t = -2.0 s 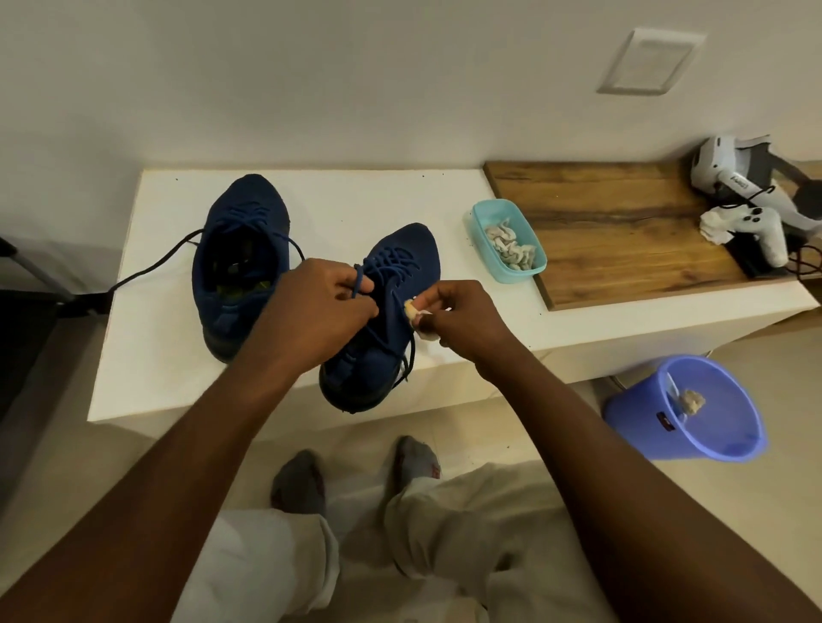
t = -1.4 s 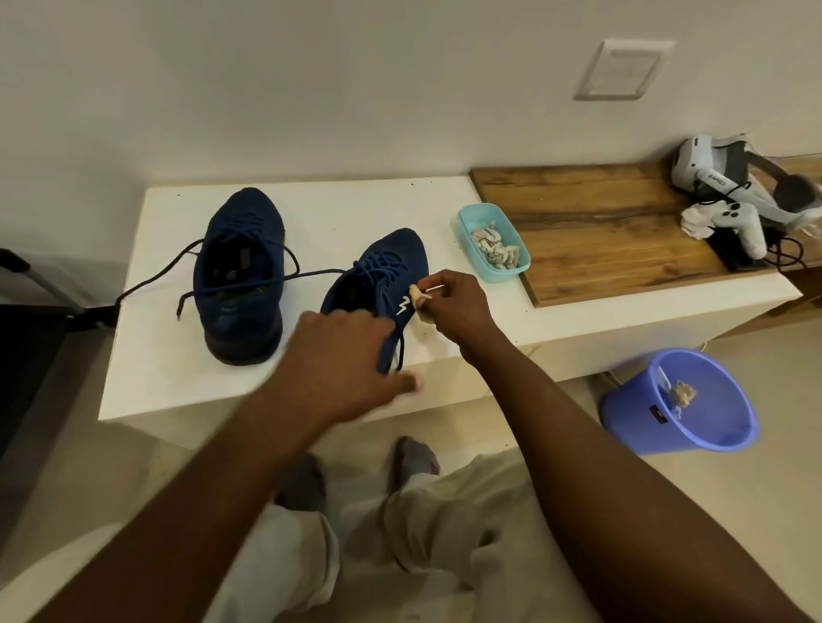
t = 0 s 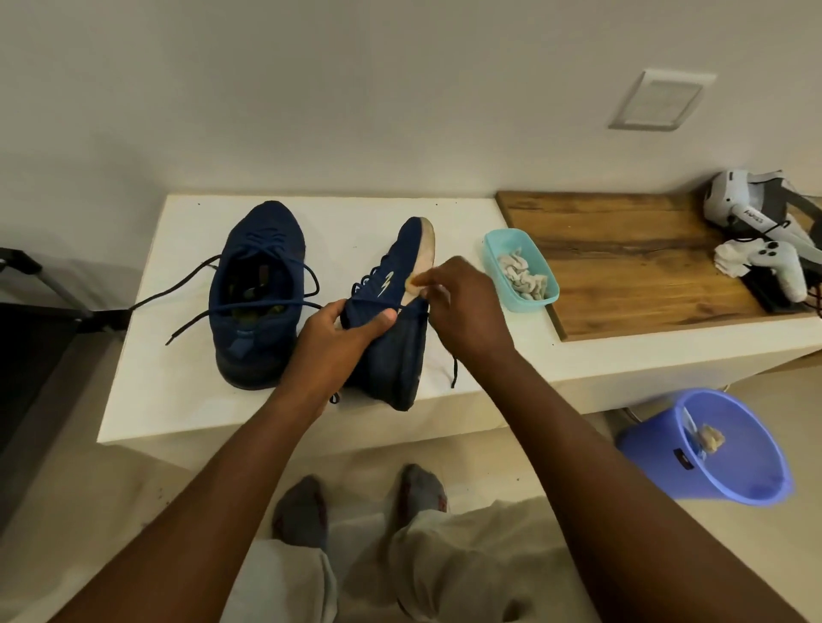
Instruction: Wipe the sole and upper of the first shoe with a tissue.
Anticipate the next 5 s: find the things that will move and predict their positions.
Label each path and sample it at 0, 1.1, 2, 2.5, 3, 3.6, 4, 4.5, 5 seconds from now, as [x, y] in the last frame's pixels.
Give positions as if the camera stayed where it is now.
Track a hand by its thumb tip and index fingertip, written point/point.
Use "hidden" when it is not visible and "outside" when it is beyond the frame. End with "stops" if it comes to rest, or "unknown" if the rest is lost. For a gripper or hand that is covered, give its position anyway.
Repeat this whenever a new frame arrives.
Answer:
navy blue sneaker: [396, 312] [409, 309] [408, 308] [412, 315] [406, 306] [410, 307] [410, 312] [418, 302] [418, 305]
small stained tissue wad: [414, 286] [408, 343] [392, 365] [429, 309] [402, 335] [419, 314] [423, 292] [410, 298] [377, 315]
left hand: [390, 307]/[374, 302] [395, 301]/[389, 300] [396, 311]/[387, 311] [402, 310]/[391, 306] [394, 310]/[383, 313] [395, 304]/[392, 296] [386, 311]/[391, 276] [414, 315]/[392, 268] [397, 318]/[386, 271]
right hand: [428, 294]/[414, 284] [422, 350]/[409, 339] [408, 364]/[393, 356] [443, 310]/[432, 304] [417, 341]/[399, 331] [435, 314]/[422, 306] [438, 294]/[424, 287] [421, 308]/[405, 302] [394, 313]/[371, 310]

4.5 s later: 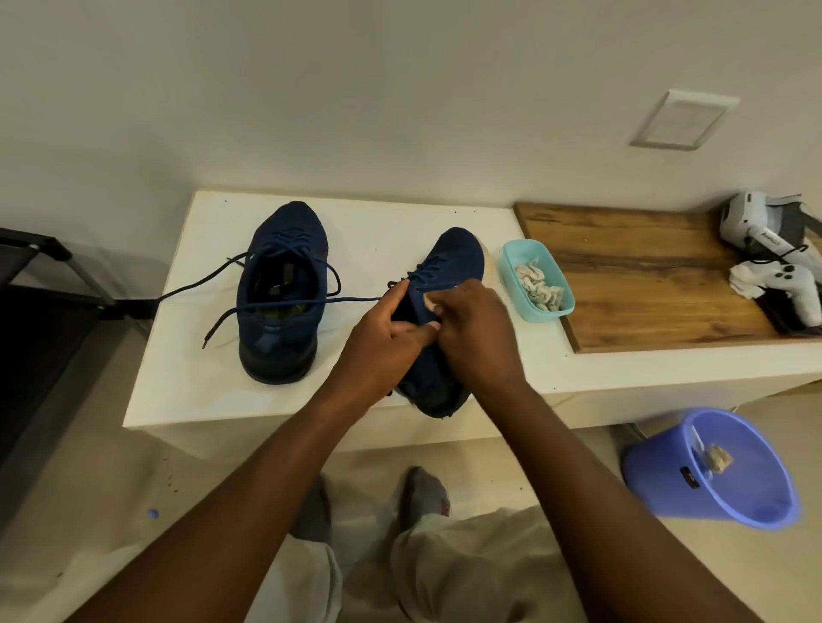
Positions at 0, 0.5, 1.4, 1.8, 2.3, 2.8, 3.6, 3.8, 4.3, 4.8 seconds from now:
small stained tissue wad: [432, 303] [399, 319] [433, 292] [430, 314] [442, 298] [423, 323] [401, 333] [432, 292] [422, 306] [427, 319]
left hand: [436, 321]/[415, 274] [418, 322]/[409, 276] [434, 346]/[414, 284] [423, 367]/[417, 285] [426, 366]/[417, 284] [419, 365]/[412, 284] [411, 361]/[414, 279] stops
right hand: [442, 314]/[426, 307] [416, 318]/[393, 314] [448, 297]/[428, 287] [446, 310]/[430, 304] [456, 303]/[440, 294] [433, 322]/[424, 319] [422, 346]/[401, 341] [449, 292]/[433, 288] [436, 314]/[421, 303] [437, 325]/[424, 319]

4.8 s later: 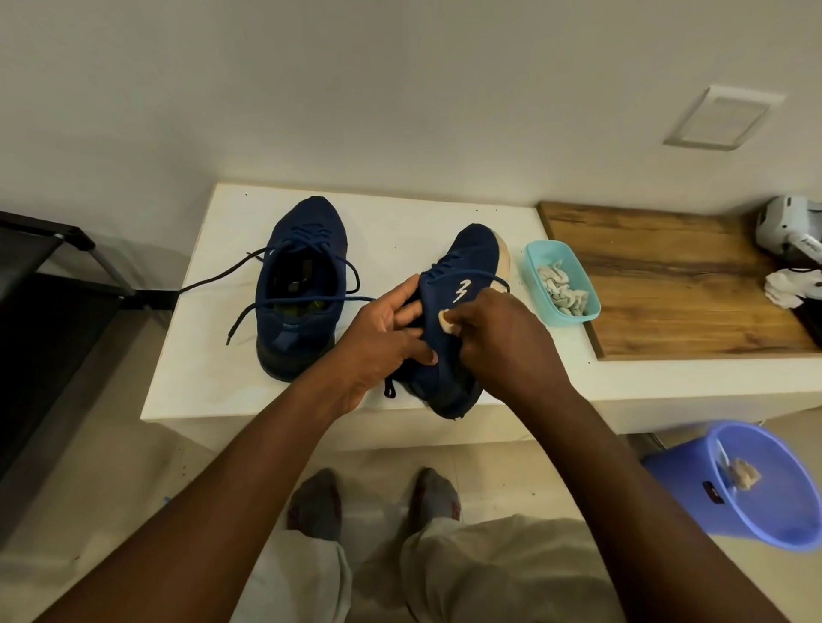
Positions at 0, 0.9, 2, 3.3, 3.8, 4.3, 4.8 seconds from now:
navy blue sneaker: [452, 316] [451, 318] [438, 309] [461, 317] [443, 282] [442, 282] [463, 285]
small stained tissue wad: [448, 321] [461, 313] [432, 359] [477, 303] [490, 273] [480, 299] [521, 253]
left hand: [430, 364]/[424, 279] [437, 338]/[424, 348] [434, 318]/[429, 322] [444, 341]/[455, 350] [477, 280]/[491, 267] [472, 277]/[488, 262] [490, 263]/[490, 261]
right hand: [458, 328]/[445, 321] [473, 314]/[463, 303] [449, 365]/[433, 351] [490, 303]/[479, 299] [521, 277]/[496, 265] [503, 318]/[484, 293] [532, 259]/[529, 242]

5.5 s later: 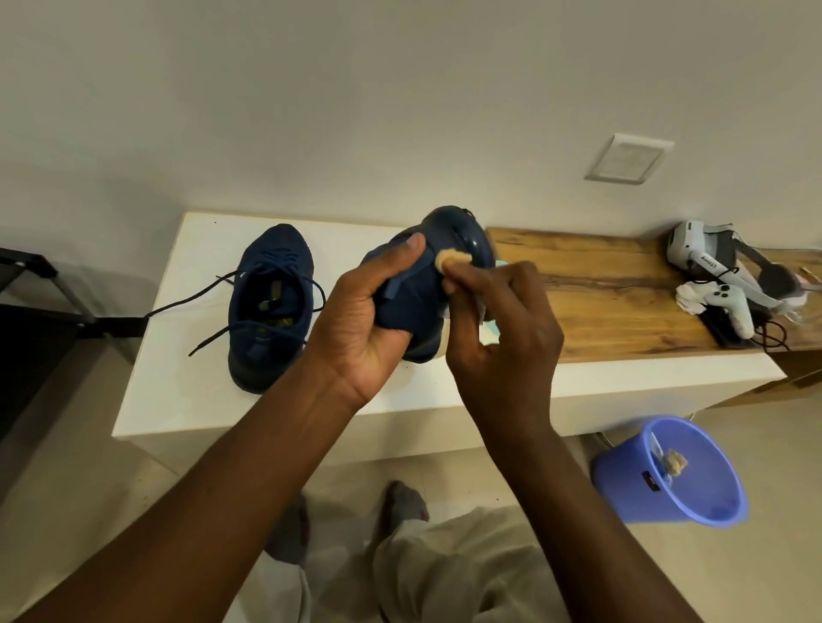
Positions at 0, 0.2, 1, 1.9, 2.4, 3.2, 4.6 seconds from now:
navy blue sneaker: [424, 280] [416, 276] [419, 285] [391, 271] [391, 267] [436, 244] [443, 268]
small stained tissue wad: [452, 261] [451, 233] [469, 264] [429, 283] [421, 256] [398, 274] [455, 238]
left hand: [421, 244]/[438, 243] [421, 253]/[428, 242] [417, 265]/[425, 254] [362, 245]/[377, 236] [362, 249]/[389, 245] [388, 253]/[436, 257] [428, 283]/[449, 247]
right hand: [460, 286]/[460, 265] [462, 249]/[460, 234] [477, 289]/[481, 269] [440, 306]/[437, 286] [431, 265]/[426, 252] [400, 307]/[389, 287] [467, 248]/[454, 233]

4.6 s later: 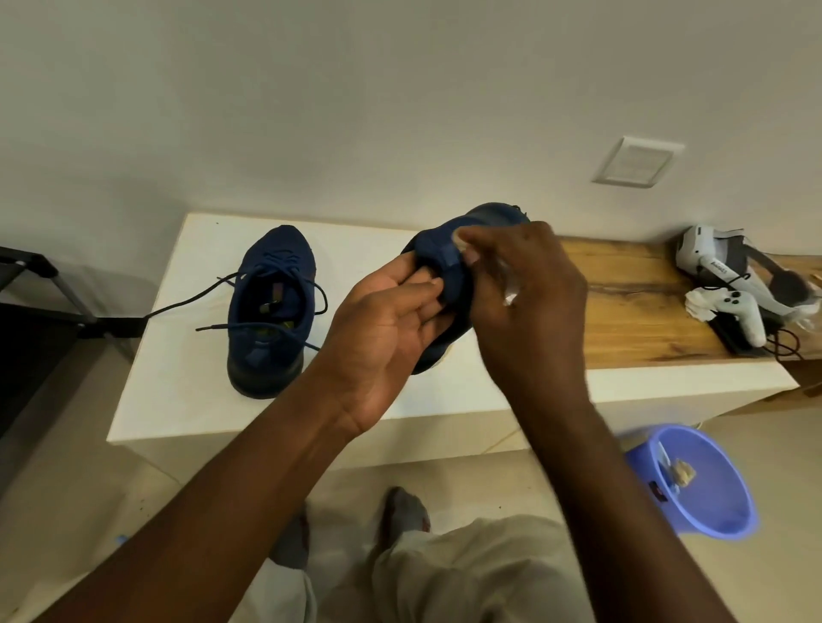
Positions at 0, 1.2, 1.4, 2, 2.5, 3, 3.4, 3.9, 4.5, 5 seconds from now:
navy blue sneaker: [450, 272] [448, 272] [439, 278] [436, 257] [446, 273] [443, 276] [405, 281] [411, 285] [415, 315] [399, 325]
small stained tissue wad: [462, 241] [466, 239] [437, 253] [410, 277] [507, 240] [457, 251] [446, 269] [493, 260] [444, 296] [415, 330]
left hand: [434, 288]/[456, 251] [429, 264]/[457, 241] [406, 237]/[455, 240] [409, 244]/[453, 262] [458, 267]/[457, 253] [440, 266]/[457, 252] [478, 312]/[491, 279] [481, 308]/[481, 272] [399, 255]/[409, 249] [354, 247]/[390, 254]
right hand: [475, 252]/[462, 237] [490, 261]/[473, 236] [449, 282]/[435, 260] [438, 293]/[418, 276] [529, 252]/[521, 228] [478, 280]/[456, 258] [479, 284]/[452, 259] [513, 276]/[491, 254] [453, 311]/[445, 287] [430, 341]/[413, 326]

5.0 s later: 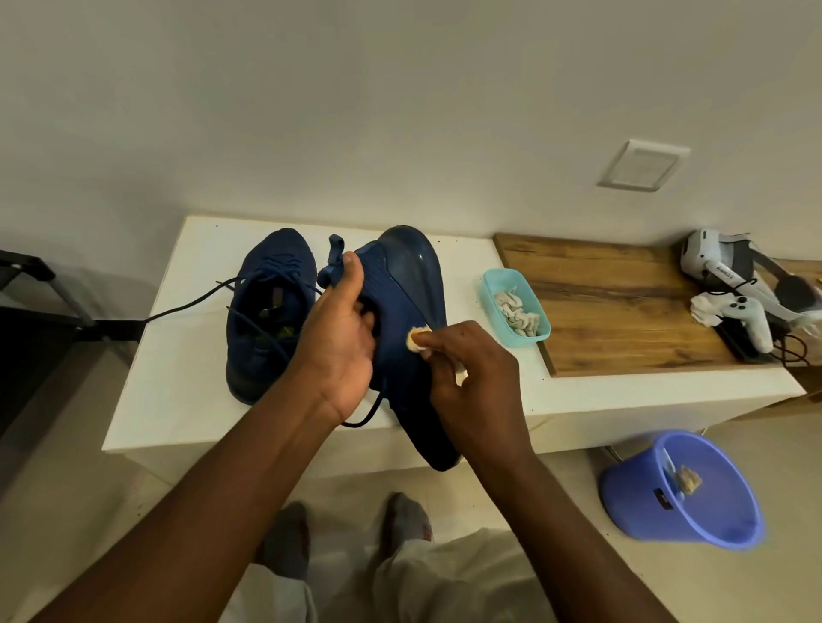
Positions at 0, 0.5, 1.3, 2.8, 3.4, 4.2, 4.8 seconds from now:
navy blue sneaker: [402, 334] [404, 331] [391, 332] [410, 347] [419, 348] [445, 311] [431, 317]
small stained tissue wad: [419, 339] [406, 299] [399, 309] [449, 358] [466, 326] [402, 334] [428, 309]
left hand: [357, 254]/[392, 261] [368, 262]/[402, 267] [377, 275]/[393, 264] [409, 305]/[393, 326] [434, 314]/[431, 331] [399, 308]/[432, 312] [391, 306]/[425, 305]
right hand: [434, 350]/[416, 335] [418, 300]/[407, 287] [409, 310]/[393, 302] [456, 362]/[444, 352] [472, 327]/[465, 318] [418, 341]/[395, 327] [453, 322]/[433, 306]

